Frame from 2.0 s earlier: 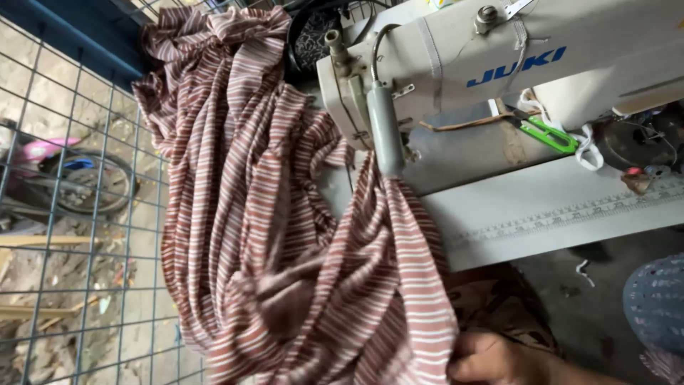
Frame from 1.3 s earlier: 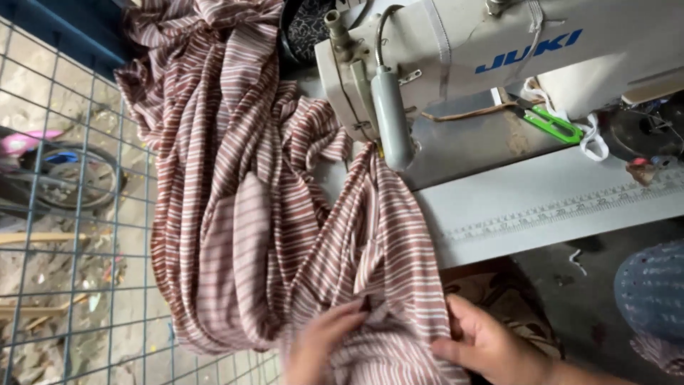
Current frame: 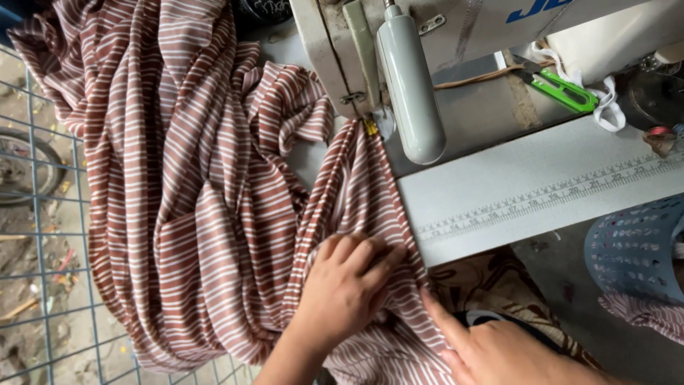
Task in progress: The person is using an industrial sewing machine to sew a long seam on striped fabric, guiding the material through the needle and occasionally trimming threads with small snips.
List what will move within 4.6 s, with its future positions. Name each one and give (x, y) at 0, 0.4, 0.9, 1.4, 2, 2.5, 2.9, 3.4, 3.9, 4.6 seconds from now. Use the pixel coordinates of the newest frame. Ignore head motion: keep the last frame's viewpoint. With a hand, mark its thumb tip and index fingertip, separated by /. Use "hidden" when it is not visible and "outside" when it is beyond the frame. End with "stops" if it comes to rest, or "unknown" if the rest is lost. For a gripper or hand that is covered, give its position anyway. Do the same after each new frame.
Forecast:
brown and white striped garment: (342, 219) (339, 217) (324, 188) (331, 199) (331, 192) (335, 172) (340, 219) (310, 238) (296, 224) (290, 209)
left hand: (392, 280)/(404, 247) (387, 280)/(409, 243) (371, 233)/(393, 194) (401, 250)/(400, 217) (394, 239)/(394, 207) (365, 216)/(322, 164) (341, 250)/(333, 208) (318, 250)/(333, 204) (414, 295)/(417, 274) (407, 265)/(412, 236)
right hand: (444, 359)/(423, 291) (447, 358)/(420, 292) (430, 302)/(407, 248) (422, 283)/(409, 232) (424, 260)/(405, 216) (394, 204)/(379, 160) (376, 229)/(364, 223) (431, 316)/(402, 295) (439, 348)/(425, 292) (432, 299)/(412, 264)

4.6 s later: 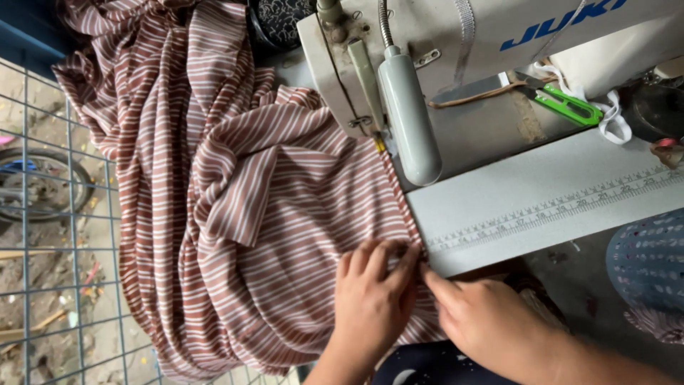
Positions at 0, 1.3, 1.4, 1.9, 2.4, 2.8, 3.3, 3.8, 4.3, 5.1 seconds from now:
brown and white striped garment: (305, 219) (285, 242) (296, 236) (314, 228) (305, 229) (307, 224) (303, 219) (302, 215) (311, 259) (317, 235)
left hand: (416, 270)/(419, 243) (348, 377)/(342, 373) (359, 354)/(353, 342) (328, 255)/(328, 215) (417, 316)/(419, 291) (419, 314)/(423, 280) (400, 252)/(405, 221) (347, 265)/(315, 228) outside/(309, 366) (388, 302)/(416, 274)
right hand: (442, 305)/(422, 271) (376, 245)/(360, 243) (402, 238)/(371, 237) (449, 342)/(435, 309) (449, 364)/(428, 298) (458, 353)/(433, 291) (432, 274)/(407, 236) (393, 234)/(392, 183) outside/(428, 380) (500, 384)/(478, 310)

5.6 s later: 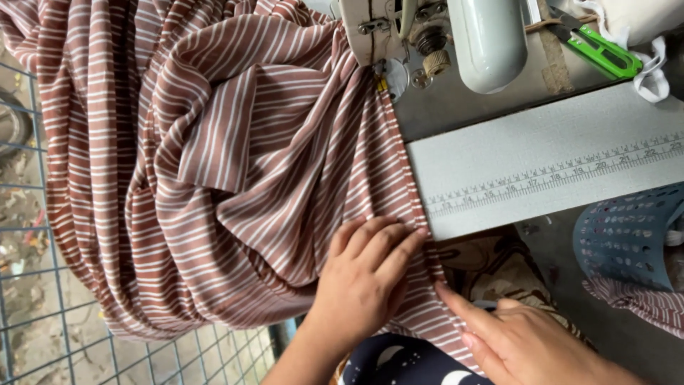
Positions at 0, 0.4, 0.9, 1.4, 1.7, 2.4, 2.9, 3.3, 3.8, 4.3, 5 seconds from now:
brown and white striped garment: (299, 182) (298, 179) (286, 171) (291, 162) (291, 161) (291, 165) (289, 170) (286, 166) (285, 169) (274, 160) (264, 154)
left hand: (409, 271)/(423, 235) (410, 258)/(421, 217) (391, 185)/(401, 146) (410, 222)/(410, 179) (399, 201)/(398, 161) (390, 213)/(393, 184) (413, 230)/(416, 198) (416, 232)/(398, 175) (401, 167)/(377, 109) (414, 193)/(350, 114) (383, 140)/(344, 89)
right hand: (464, 339)/(437, 284) (461, 322)/(433, 271) (433, 250)/(413, 205) (437, 249)/(421, 192) (429, 218)/(408, 174) (403, 287)/(381, 245) (447, 294)/(443, 287) (441, 299)/(428, 250) (435, 262)/(418, 214) (448, 258)/(426, 235) (414, 205)/(394, 174)

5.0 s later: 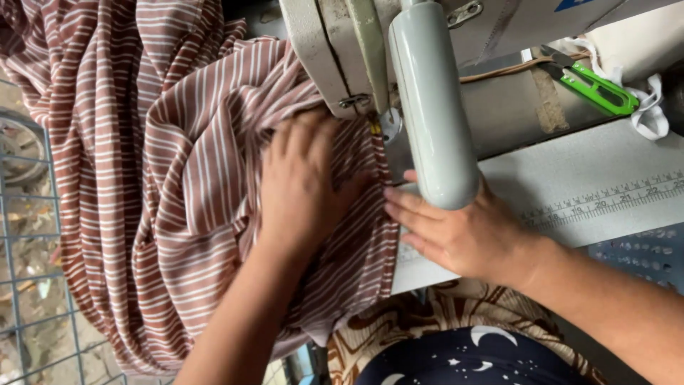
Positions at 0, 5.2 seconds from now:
brown and white striped garment: (256, 198) (209, 197)
left hand: (372, 178)/(332, 130) (330, 203)/(290, 172)
right hand: (406, 240)/(385, 211) outside

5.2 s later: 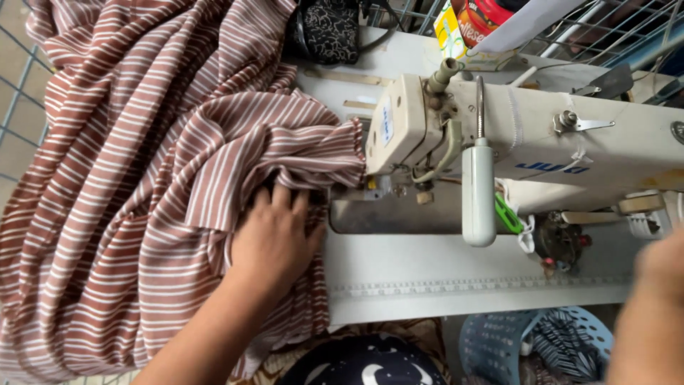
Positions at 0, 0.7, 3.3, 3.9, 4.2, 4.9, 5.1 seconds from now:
brown and white striped garment: (262, 187) (252, 196) hidden outside stops
green thread snips: (507, 214) (434, 217) (427, 217) stops
small dark metal bobbin: hidden hidden hidden hidden (588, 274) (602, 291) (590, 284)
left hand: (326, 228)/(300, 191) (306, 225)/(270, 168) (486, 339)/(491, 345) (528, 322)/(547, 309) (538, 319)/(546, 305) (534, 312)/(546, 301) (534, 312)/(547, 301)
right hand: (649, 210)/(646, 210) (439, 227)/(436, 213) unknown

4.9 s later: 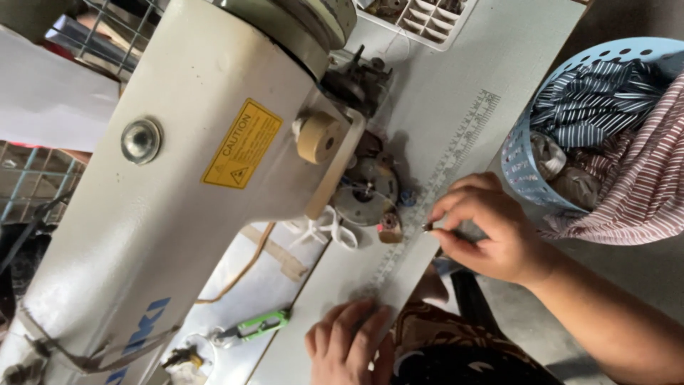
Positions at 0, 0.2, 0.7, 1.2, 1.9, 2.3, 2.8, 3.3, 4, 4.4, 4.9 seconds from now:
bobbin with blue thread: hidden hidden hidden hidden hidden hidden (392, 199) (449, 118) (400, 172) stops
left hand: (390, 331)/(388, 309) (389, 334)/(388, 309) (389, 337)/(386, 311) (388, 334)/(385, 310) (390, 327)/(389, 305) (391, 322)/(389, 300) (383, 321)/(386, 301) (379, 324)/(380, 301) (379, 325)/(381, 305) (385, 325)/(378, 303) (378, 334)/(373, 307)
right hand: (432, 230)/(445, 227) (422, 225)/(420, 218) (427, 164)/(422, 158) (416, 135)/(403, 132) (421, 120)/(410, 110) (405, 176)/(406, 177) (389, 222)/(381, 206) (452, 135)/(438, 113) (396, 168)/(408, 172) (421, 144)/(414, 144) (424, 139)/(417, 140)

